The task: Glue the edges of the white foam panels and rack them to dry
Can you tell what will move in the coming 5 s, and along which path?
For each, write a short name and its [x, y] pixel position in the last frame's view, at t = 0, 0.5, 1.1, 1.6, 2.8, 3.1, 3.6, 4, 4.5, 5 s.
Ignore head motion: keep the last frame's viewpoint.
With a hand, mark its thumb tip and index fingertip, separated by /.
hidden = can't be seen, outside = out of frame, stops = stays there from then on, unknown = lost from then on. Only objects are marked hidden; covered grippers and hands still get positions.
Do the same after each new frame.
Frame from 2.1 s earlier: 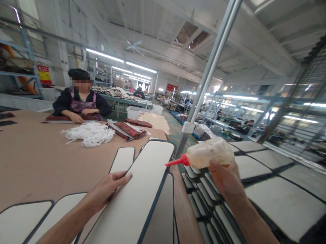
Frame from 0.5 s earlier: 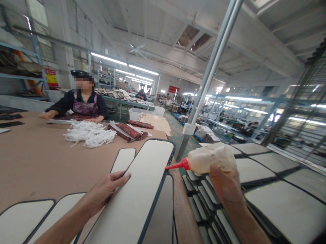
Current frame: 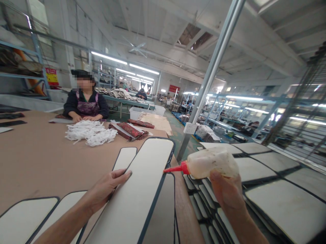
glue bottle with red nozzle: [210, 164] [206, 169] [201, 180] [199, 185] [198, 197] [198, 198] [195, 203] [196, 185] [192, 160] [181, 198]
white foam panel with dark edging: [137, 195] [134, 194] [130, 191] [129, 188] [129, 187] [129, 184] [127, 180] [128, 171] [139, 181] [141, 173]
left hand: [136, 173]/[137, 175] [133, 173]/[134, 174] [131, 172]/[132, 173] [129, 168]/[131, 169] [130, 160]/[130, 164] [130, 158]/[129, 162] [129, 156]/[128, 160] [127, 154]/[125, 157] [138, 160]/[138, 162] [136, 164]/[134, 155]
right hand: [211, 169]/[216, 155] [207, 175]/[211, 160] [202, 186]/[205, 166] [200, 191]/[205, 168] [200, 206]/[203, 172] [199, 209]/[199, 176] [194, 213]/[192, 185] [199, 191]/[197, 169] [193, 163]/[200, 153] [188, 209]/[189, 179]

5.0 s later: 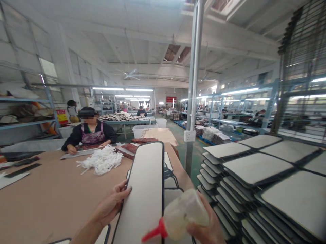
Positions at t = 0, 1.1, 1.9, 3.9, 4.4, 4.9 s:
glue bottle with red nozzle: [184, 214] [192, 172] [175, 181] outside hidden hidden
white foam panel with dark edging: [144, 194] [149, 204] [138, 205] hidden hidden outside
left hand: [137, 186]/[137, 177] [140, 197]/[140, 186] [131, 195]/[136, 183] unknown
right hand: [191, 225]/[191, 192] [193, 173]/[197, 168] [172, 191]/[183, 170] unknown

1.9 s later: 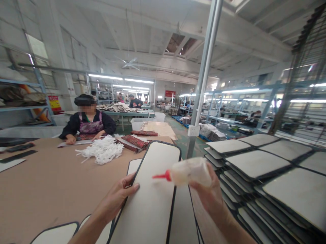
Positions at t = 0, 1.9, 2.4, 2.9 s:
glue bottle with red nozzle: [189, 173] outside hidden hidden
white foam panel with dark edging: [151, 195] hidden outside outside

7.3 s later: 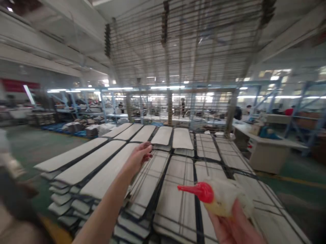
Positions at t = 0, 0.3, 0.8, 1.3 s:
glue bottle with red nozzle: [227, 197] [103, 242] hidden outside
left hand: [152, 149]/[151, 146] outside unknown
right hand: [222, 198]/[213, 189] outside/[115, 217] unknown

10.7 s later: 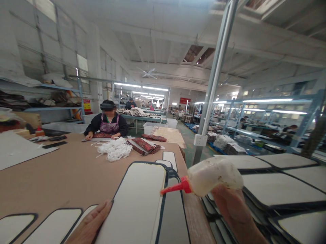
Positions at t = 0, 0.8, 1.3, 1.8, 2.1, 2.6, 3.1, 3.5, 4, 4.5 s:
glue bottle with red nozzle: [212, 176] [210, 199] [213, 199] [204, 187] [204, 169] [196, 157] [202, 164] [204, 164] [205, 165] [207, 168]
white foam panel with dark edging: [135, 210] [133, 215] [130, 222] [132, 222] [134, 222] [134, 222] [138, 217] [137, 216] [139, 215] [139, 214]
left hand: [113, 201]/[112, 203] [118, 201]/[119, 201] [120, 198]/[122, 198] [124, 201]/[126, 199] [128, 203]/[127, 202] [129, 199]/[129, 199] [130, 196]/[130, 195] [131, 195]/[131, 194] [132, 192]/[132, 192] [132, 191]/[132, 191]
right hand: [213, 182]/[216, 162] [213, 204]/[209, 176] [220, 210]/[213, 187] [208, 189]/[204, 180] [209, 174]/[208, 158] [204, 166]/[204, 138] [206, 165]/[205, 152] [207, 165]/[206, 152] [209, 168]/[210, 157] [210, 173]/[210, 154]

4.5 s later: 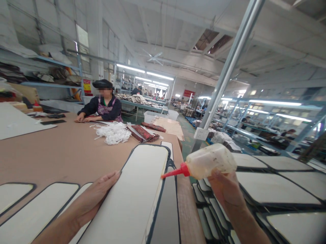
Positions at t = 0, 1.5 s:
glue bottle with red nozzle: [209, 161] [210, 197]
white foam panel with dark edging: [133, 197] [126, 199]
left hand: [129, 175]/[128, 175] [122, 172]/[127, 170]
right hand: [212, 167]/[214, 148] [212, 213]/[204, 188]

